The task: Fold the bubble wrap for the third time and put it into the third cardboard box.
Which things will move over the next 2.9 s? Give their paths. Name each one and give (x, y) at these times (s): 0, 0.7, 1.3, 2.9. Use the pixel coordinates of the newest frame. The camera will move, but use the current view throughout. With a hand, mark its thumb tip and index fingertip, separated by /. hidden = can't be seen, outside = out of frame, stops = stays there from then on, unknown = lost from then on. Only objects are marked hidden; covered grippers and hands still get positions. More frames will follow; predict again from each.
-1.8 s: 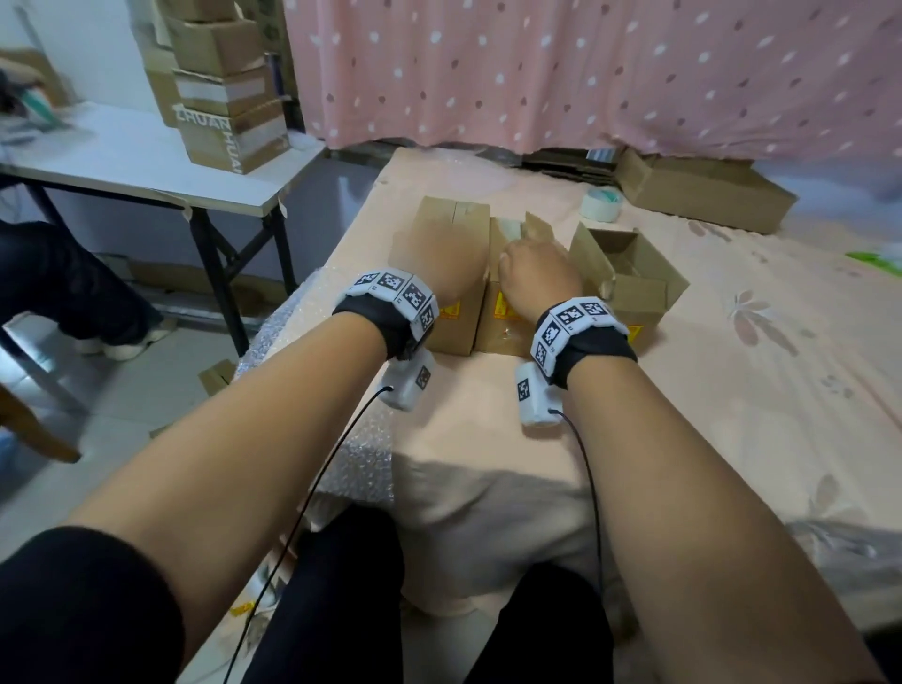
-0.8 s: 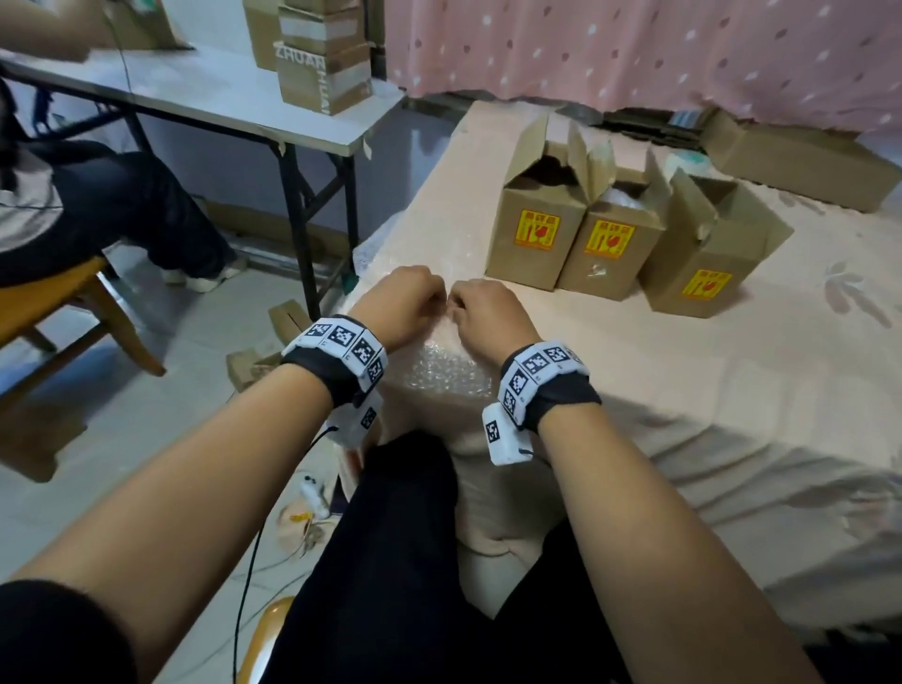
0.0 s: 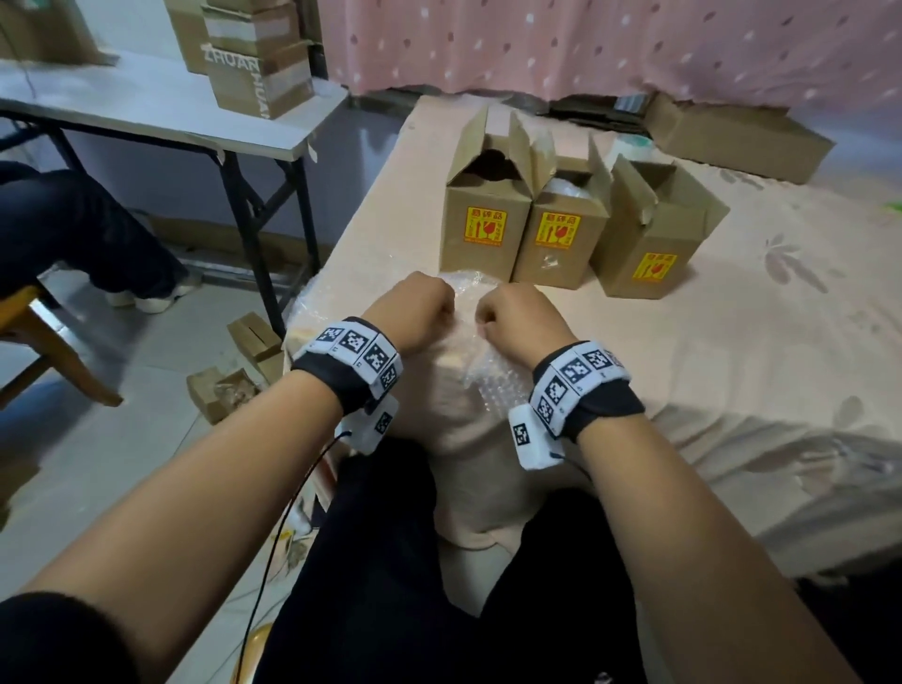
clear bubble wrap sheet: (458, 331) (514, 328) (505, 338) (508, 344)
left hand: (444, 314)/(444, 319) (499, 311)/(497, 285) (468, 322)/(454, 283) (396, 285)/(359, 269)
right hand: (491, 326)/(479, 333) (545, 300)/(536, 270) (571, 336)/(570, 309) (654, 333)/(675, 354)

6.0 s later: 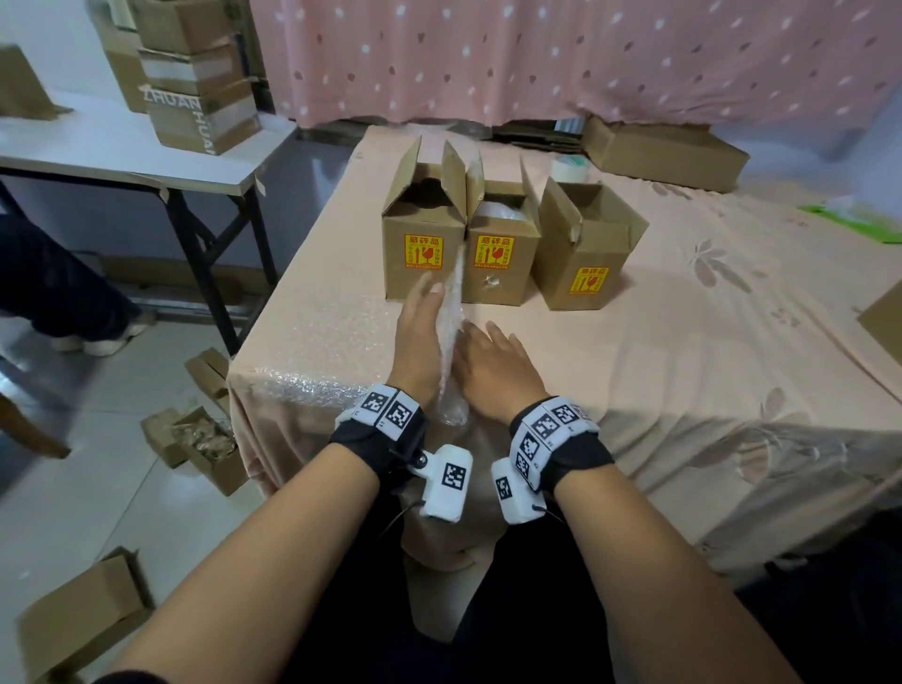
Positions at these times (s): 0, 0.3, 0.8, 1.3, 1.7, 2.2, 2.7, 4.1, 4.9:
clear bubble wrap sheet: (374, 353) (424, 364) (443, 359) (431, 346) (395, 356) (391, 367) (415, 364) (411, 357) (419, 314)
left hand: (440, 281)/(441, 281) (455, 336)/(428, 300) (431, 303)/(405, 347) (390, 314)/(387, 333) (351, 332)/(350, 276) (365, 340)/(376, 264) (398, 343)/(392, 309) (333, 393)/(375, 359) (372, 307)/(365, 336)
right hand: (456, 352)/(450, 327) (466, 356)/(456, 330) (497, 345)/(494, 319) (481, 317)/(485, 288) (433, 350)/(442, 315) (413, 360)/(421, 313) (435, 350)/(444, 320) (451, 346)/(449, 321) (470, 323)/(456, 334)

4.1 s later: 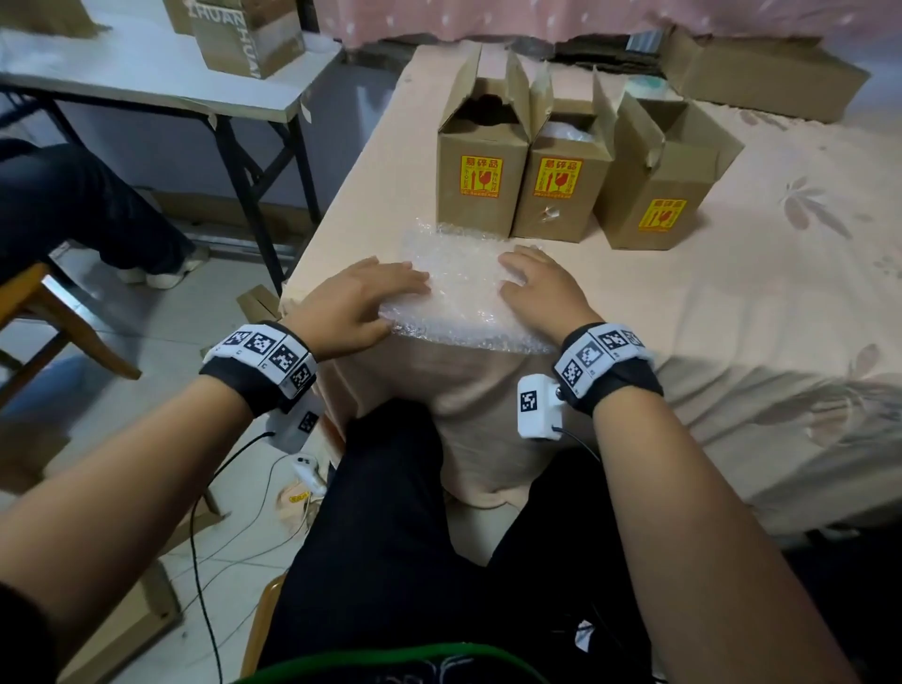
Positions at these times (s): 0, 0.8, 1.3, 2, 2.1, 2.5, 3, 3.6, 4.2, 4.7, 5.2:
clear bubble wrap sheet: (462, 290) (474, 245) (474, 248) (473, 262) (474, 262) (475, 265) (487, 266) (485, 267) (502, 268) (503, 270) (486, 264)
left hand: (384, 322)/(426, 291) (424, 235)/(415, 267) (411, 228)/(391, 270) (406, 251)/(387, 272) (408, 249)/(393, 256) (409, 252)/(432, 239) (437, 242)/(418, 243) (440, 252)/(409, 239) (489, 257)/(482, 237) (480, 255)/(482, 236) (478, 263)/(467, 239)
right hand: (504, 281)/(502, 255) (528, 255)/(512, 267) (543, 236)/(551, 282) (548, 251)/(560, 271) (548, 251)/(560, 269) (549, 253)/(551, 240) (555, 263)/(535, 244) (555, 264)/(535, 247) (550, 264)/(525, 246) (552, 253)/(536, 239) (522, 243)/(510, 224)

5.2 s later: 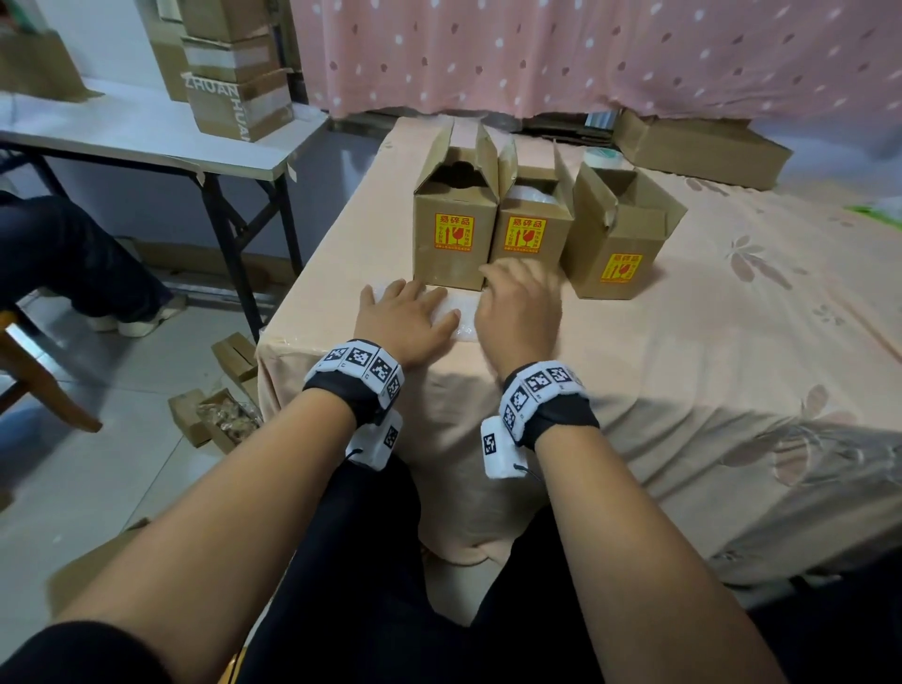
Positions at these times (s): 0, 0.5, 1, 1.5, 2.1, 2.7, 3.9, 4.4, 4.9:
clear bubble wrap sheet: (461, 312) (446, 316) (433, 308) (447, 311) stops
left hand: (453, 311)/(442, 288) (423, 303)/(425, 282) (437, 308)/(421, 284) (436, 302)/(403, 281) (441, 307)/(443, 283) (438, 308)/(442, 280) (441, 317)/(438, 296) (442, 310)/(431, 290) (430, 296)/(419, 272)
right hand: (493, 293)/(482, 274) (471, 308)/(473, 289) (449, 311)/(447, 292) (480, 305)/(485, 289) (462, 309)/(458, 286) (466, 306)/(468, 277) (462, 312)/(459, 287) (468, 310)/(474, 293) (483, 304)/(489, 298)

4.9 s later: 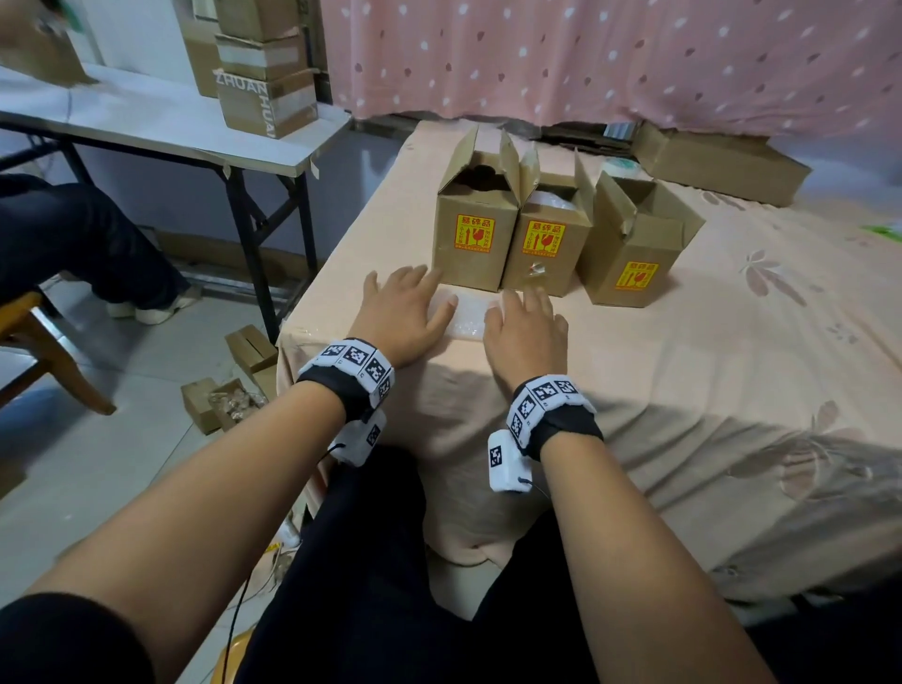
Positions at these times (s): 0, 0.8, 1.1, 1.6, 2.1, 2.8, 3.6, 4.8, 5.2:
clear bubble wrap sheet: (467, 313) (464, 309) (474, 313) (468, 312) (465, 311) (471, 301) (467, 300) (544, 257) (652, 137)
left hand: (448, 295)/(438, 271) (458, 306)/(450, 282) (453, 306)/(443, 291) (447, 299)/(437, 291) (448, 303)/(426, 286) (454, 317)/(451, 293) (433, 322)/(446, 291) (516, 264)/(514, 259) (619, 180)/(618, 131)
right hand: (499, 305)/(504, 299) (476, 311)/(480, 295) (515, 298)/(521, 298) (500, 304)/(502, 298) (490, 307)/(508, 293) (511, 300)/(518, 264) (500, 325)/(503, 290) (552, 272)/(547, 272) (631, 194)/(649, 163)

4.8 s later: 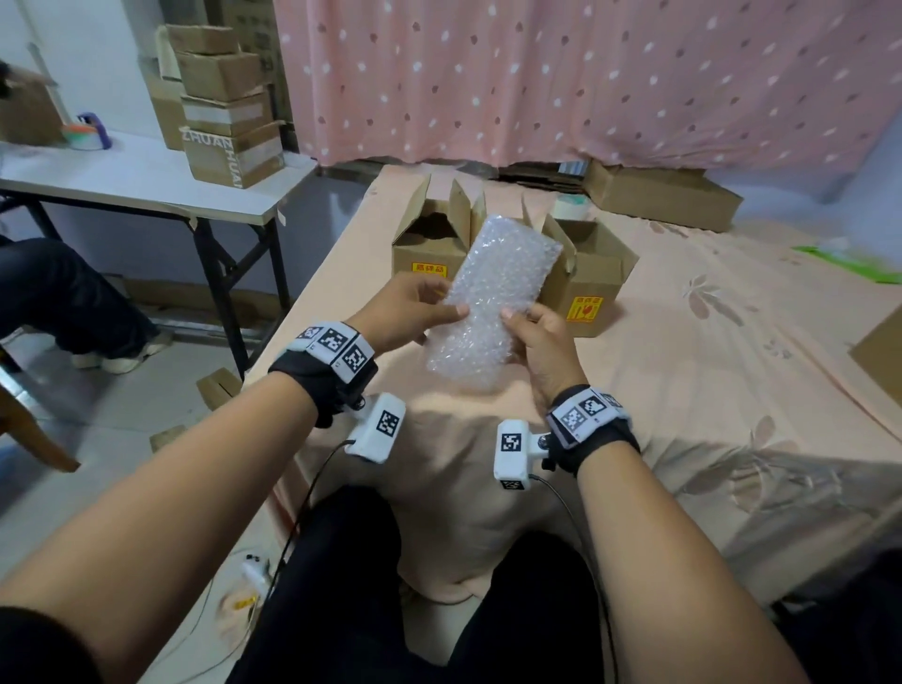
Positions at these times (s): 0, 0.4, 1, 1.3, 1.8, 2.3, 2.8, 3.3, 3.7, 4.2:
clear bubble wrap sheet: (490, 300) (577, 192) (624, 164) (621, 198) (613, 212) (608, 220) (614, 225) (603, 238) (588, 246) (575, 254)
left hand: (465, 309)/(464, 304) (551, 231)/(547, 187) (619, 221)/(595, 162) (582, 268)/(596, 185) (576, 292)/(585, 244) (571, 268)/(588, 231) (580, 295)/(577, 245) (574, 256)/(571, 249) (572, 235)/(571, 242) (572, 248)/(563, 212)
right hand: (500, 314)/(495, 313) (565, 241)/(579, 212) (608, 213)/(618, 185) (608, 234)/(615, 213) (606, 258)/(604, 255) (599, 269)/(595, 264) (601, 247)/(611, 233) (588, 249)/(585, 253) (599, 256)/(600, 264) (586, 267)/(591, 235)

